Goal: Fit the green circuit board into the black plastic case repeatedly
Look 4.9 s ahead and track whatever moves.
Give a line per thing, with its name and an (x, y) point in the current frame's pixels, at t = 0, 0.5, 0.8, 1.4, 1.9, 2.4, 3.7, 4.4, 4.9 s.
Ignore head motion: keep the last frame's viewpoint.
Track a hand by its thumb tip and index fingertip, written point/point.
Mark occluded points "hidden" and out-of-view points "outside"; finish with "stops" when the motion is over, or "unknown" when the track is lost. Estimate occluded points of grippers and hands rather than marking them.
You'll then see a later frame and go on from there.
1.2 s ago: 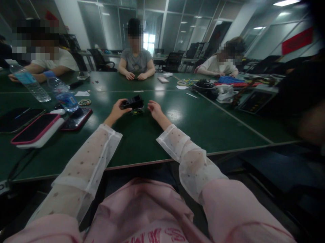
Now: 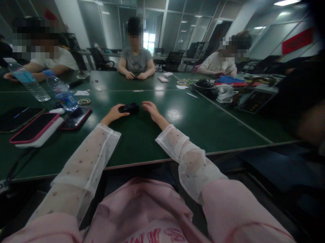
black plastic case: (129, 108) (131, 109) (124, 95) (118, 106) (118, 106) (120, 103) (131, 109) stops
left hand: (129, 114)/(126, 107) (131, 114)/(128, 107) (126, 101)/(121, 94) (120, 110)/(114, 104) (121, 110)/(114, 104) (121, 107)/(116, 100) (130, 115)/(128, 107) stops

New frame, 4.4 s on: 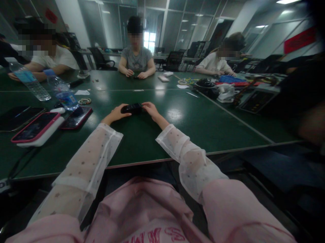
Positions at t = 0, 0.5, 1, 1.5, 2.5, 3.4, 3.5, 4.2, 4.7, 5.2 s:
black plastic case: (132, 109) (132, 109) (132, 108) (131, 106) (119, 102) (120, 105) (120, 105) stops
left hand: (131, 115)/(130, 106) (131, 115)/(129, 107) (131, 115)/(129, 107) (131, 112)/(128, 103) (120, 106)/(113, 101) (121, 109)/(115, 103) (121, 109)/(115, 103) (121, 109)/(116, 103) stops
right hand: (144, 107)/(142, 105) (143, 108)/(141, 106) (143, 109)/(141, 106) (143, 107)/(142, 103) (149, 96)/(144, 102) (144, 104)/(146, 98) (143, 109)/(145, 105) (143, 109)/(147, 104) (145, 106)/(150, 97) (139, 105)/(144, 92)

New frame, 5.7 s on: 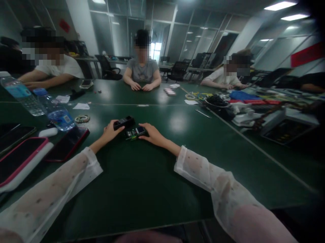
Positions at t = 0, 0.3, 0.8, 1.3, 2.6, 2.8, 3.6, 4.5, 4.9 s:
black plastic case: (123, 124) (121, 121) (132, 123) (136, 127) stops
left hand: (123, 126)/(119, 121) (122, 123)/(117, 119) (132, 128)/(129, 120) (134, 133)/(134, 125) (133, 132)/(134, 124) stops
right hand: (139, 138)/(138, 125) (140, 133)/(139, 122) (142, 131)/(143, 116) (141, 131)/(140, 121) (141, 133)/(141, 123) (141, 134)/(141, 124) (141, 133)/(140, 124) (141, 136)/(139, 124) (141, 133)/(139, 124)

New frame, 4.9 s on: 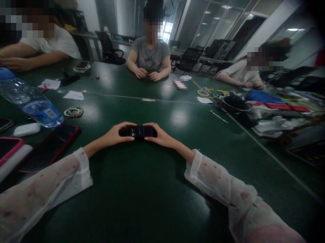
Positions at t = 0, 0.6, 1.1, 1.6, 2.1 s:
black plastic case: (137, 132) (137, 131) (137, 130) (135, 128) (126, 114)
left hand: (132, 139)/(136, 126) (133, 138)/(135, 126) (134, 138)/(135, 127) (133, 136)/(133, 125) (125, 123)/(119, 113)

